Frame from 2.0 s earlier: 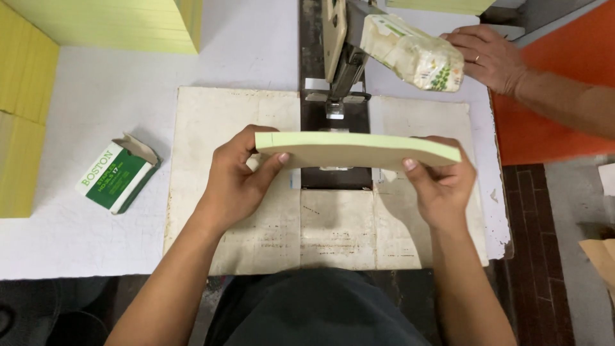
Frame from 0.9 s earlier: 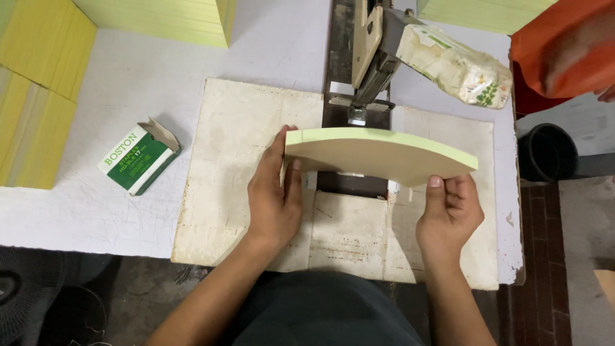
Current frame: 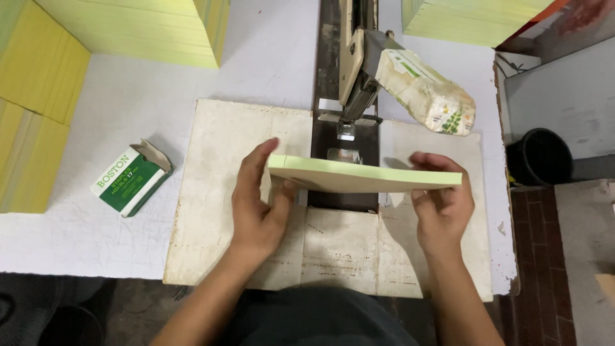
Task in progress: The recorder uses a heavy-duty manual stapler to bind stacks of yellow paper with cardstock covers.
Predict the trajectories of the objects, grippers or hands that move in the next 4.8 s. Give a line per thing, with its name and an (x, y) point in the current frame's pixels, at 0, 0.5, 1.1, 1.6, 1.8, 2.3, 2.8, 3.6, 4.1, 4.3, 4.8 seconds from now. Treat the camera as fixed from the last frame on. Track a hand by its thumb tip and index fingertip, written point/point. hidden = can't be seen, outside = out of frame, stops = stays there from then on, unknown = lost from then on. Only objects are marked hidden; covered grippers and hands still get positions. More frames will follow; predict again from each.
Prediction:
yellow-green paper pad with brown cardstock cover: (363, 178) (363, 173) (360, 179) (383, 200) (383, 185) (352, 174) (338, 175) (340, 177) (339, 178) (339, 177) (334, 184)
left hand: (284, 183)/(277, 150) (282, 188)/(265, 147) (326, 189)/(323, 148) (364, 207)/(368, 193) (340, 201)/(339, 187) (323, 186)/(313, 165) (309, 189)/(305, 167) (277, 181)/(275, 165) (279, 179)/(279, 166) (278, 178)/(278, 164) (270, 187)/(248, 154)
right hand: (414, 190)/(425, 165) (414, 190)/(435, 160) (405, 196)/(414, 187) (430, 206)/(480, 165) (422, 201)/(451, 152) (365, 187)/(368, 170) (374, 183)/(376, 170) (417, 184)/(424, 170) (397, 192)/(404, 182) (397, 192)/(405, 180) (392, 200)/(407, 175)

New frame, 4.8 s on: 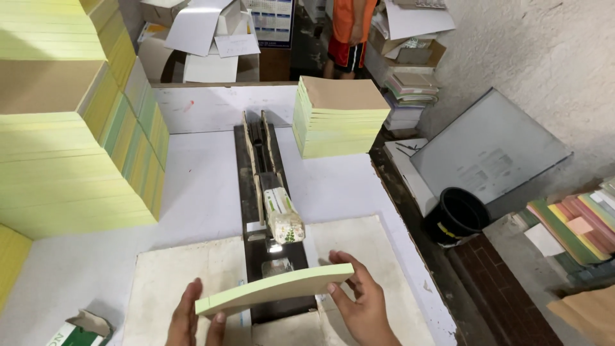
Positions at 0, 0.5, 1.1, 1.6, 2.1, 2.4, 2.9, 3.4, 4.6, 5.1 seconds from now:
yellow-green paper pad with brown cardstock cover: (275, 289) (275, 285) (276, 287) (273, 281) (308, 311) (309, 327) (300, 306) (287, 300) (287, 295) (289, 293)
left hand: (219, 312)/(192, 287) (214, 314)/(202, 293) (214, 313)/(209, 300) (208, 309)/(205, 299) (253, 293)/(247, 296) (270, 284)/(268, 279) (292, 279)/(289, 264) (288, 277)/(281, 253) (292, 276)/(287, 252) (292, 280)/(288, 252)
right hand: (326, 287)/(331, 260) (336, 281)/(337, 258) (336, 280)/(331, 274) (338, 280)/(337, 276) (368, 333)/(366, 328) outside outside outside outside outside

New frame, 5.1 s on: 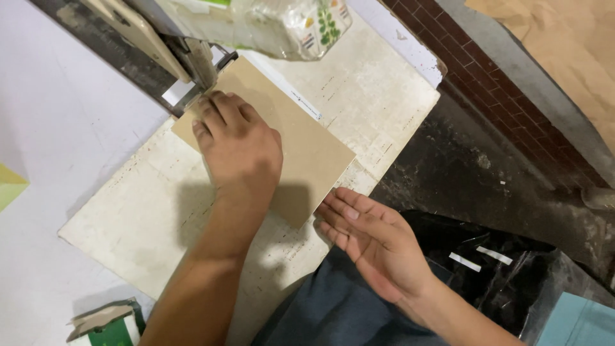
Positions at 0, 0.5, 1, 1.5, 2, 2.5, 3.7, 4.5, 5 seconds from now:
yellow-green paper pad with brown cardstock cover: (266, 141) (267, 143) (260, 144) (271, 140) (266, 133) (266, 138) (270, 135) (267, 146) (251, 153)
heavy-duty stapler's lever with taped handle: (245, 19) (245, 19) (245, 19) (245, 19) (245, 19) (245, 19) (245, 19) (245, 19) (210, 121)
left hand: (257, 125)/(226, 94) (258, 124)/(227, 96) (257, 125)/(219, 94) (249, 129)/(218, 97) (204, 143)/(191, 156) (206, 142)/(198, 156) (240, 150)/(199, 133) (262, 145)/(223, 104) (246, 148)/(214, 106)
right hand: (354, 209)/(332, 192) (357, 206)/(333, 190) (360, 181)/(356, 160) (286, 95)/(261, 71) (283, 89)/(275, 65) (276, 72)/(270, 68) (278, 88)/(242, 59) outside (249, 134)/(260, 106)

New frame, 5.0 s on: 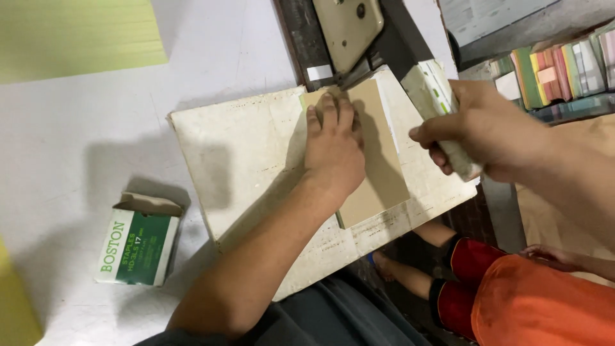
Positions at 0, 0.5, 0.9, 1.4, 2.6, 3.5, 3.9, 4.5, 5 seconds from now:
yellow-green paper pad with brown cardstock cover: (356, 153) (358, 147) (360, 162) (372, 161) (384, 152) (379, 144) (371, 152) (390, 159) (354, 170)
heavy-duty stapler's lever with taped handle: (438, 111) (430, 94) (417, 107) (496, 77) (496, 77) (418, 117) (387, 133) (476, 78) (476, 78)
left hand: (358, 147)/(352, 110) (360, 142)/(348, 121) (360, 148)/(353, 112) (337, 160)/(328, 159) (352, 148)/(349, 150) (388, 217)/(385, 182) (377, 217)/(388, 187) (398, 230)/(397, 187) (365, 244)/(360, 205)
right hand: (414, 133)/(420, 124) (413, 123)/(420, 126) (396, 129)/(398, 126) (395, 141)/(391, 116) (404, 134)/(403, 114) (395, 134)/(401, 127) (368, 141)/(371, 126) (411, 132)/(411, 107) (378, 145)/(371, 124)

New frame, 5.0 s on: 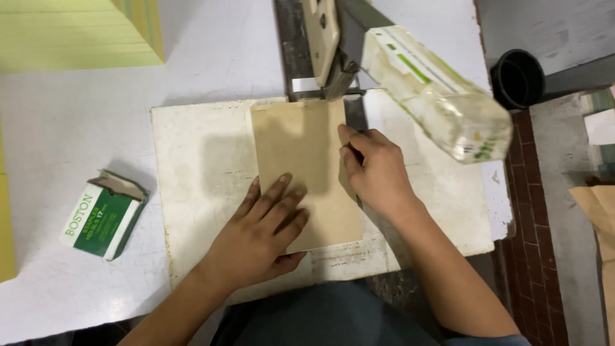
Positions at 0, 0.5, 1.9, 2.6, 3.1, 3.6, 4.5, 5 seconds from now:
yellow-green paper pad with brown cardstock cover: (307, 175) (294, 172) (270, 163) (272, 170) (271, 171) (322, 241) (581, 81) outside
heavy-duty stapler's lever with taped handle: (428, 86) (428, 86) (376, 120) (376, 124) hidden hidden (348, 89) (348, 89)
left hand: (300, 256)/(302, 214) (293, 257)/(294, 214) (288, 249)/(292, 206) (280, 251)/(287, 208) (289, 214)/(296, 202) (328, 269)/(316, 272) (395, 168)/(391, 153) outside
right hand: (344, 152)/(342, 127) (342, 152)/(339, 127) (367, 140)/(387, 154) (361, 132)/(371, 139) (395, 266)/(384, 258) (370, 313)/(331, 294) (614, 132)/outside outside

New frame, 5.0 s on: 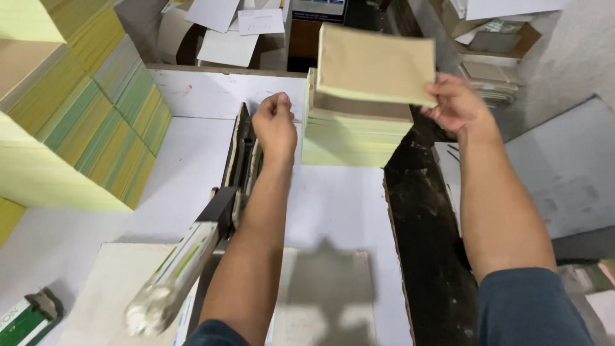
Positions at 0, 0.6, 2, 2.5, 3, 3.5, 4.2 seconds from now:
yellow-green paper pad with brown cardstock cover: (377, 65) (365, 94) (323, 104) stops
yellow-green paper pad with brown cardstock cover: (24, 65) (24, 65) (24, 65) (24, 65) (24, 65) (24, 65) outside
left hand: (286, 94)/(289, 95) (313, 96)/(308, 104) unknown
right hand: (431, 83)/(425, 73) (408, 101)/(403, 99) (306, 303)/(303, 275) outside/(62, 332) (99, 310)/(106, 306) (67, 314)/(73, 313) (64, 318)/(64, 314)

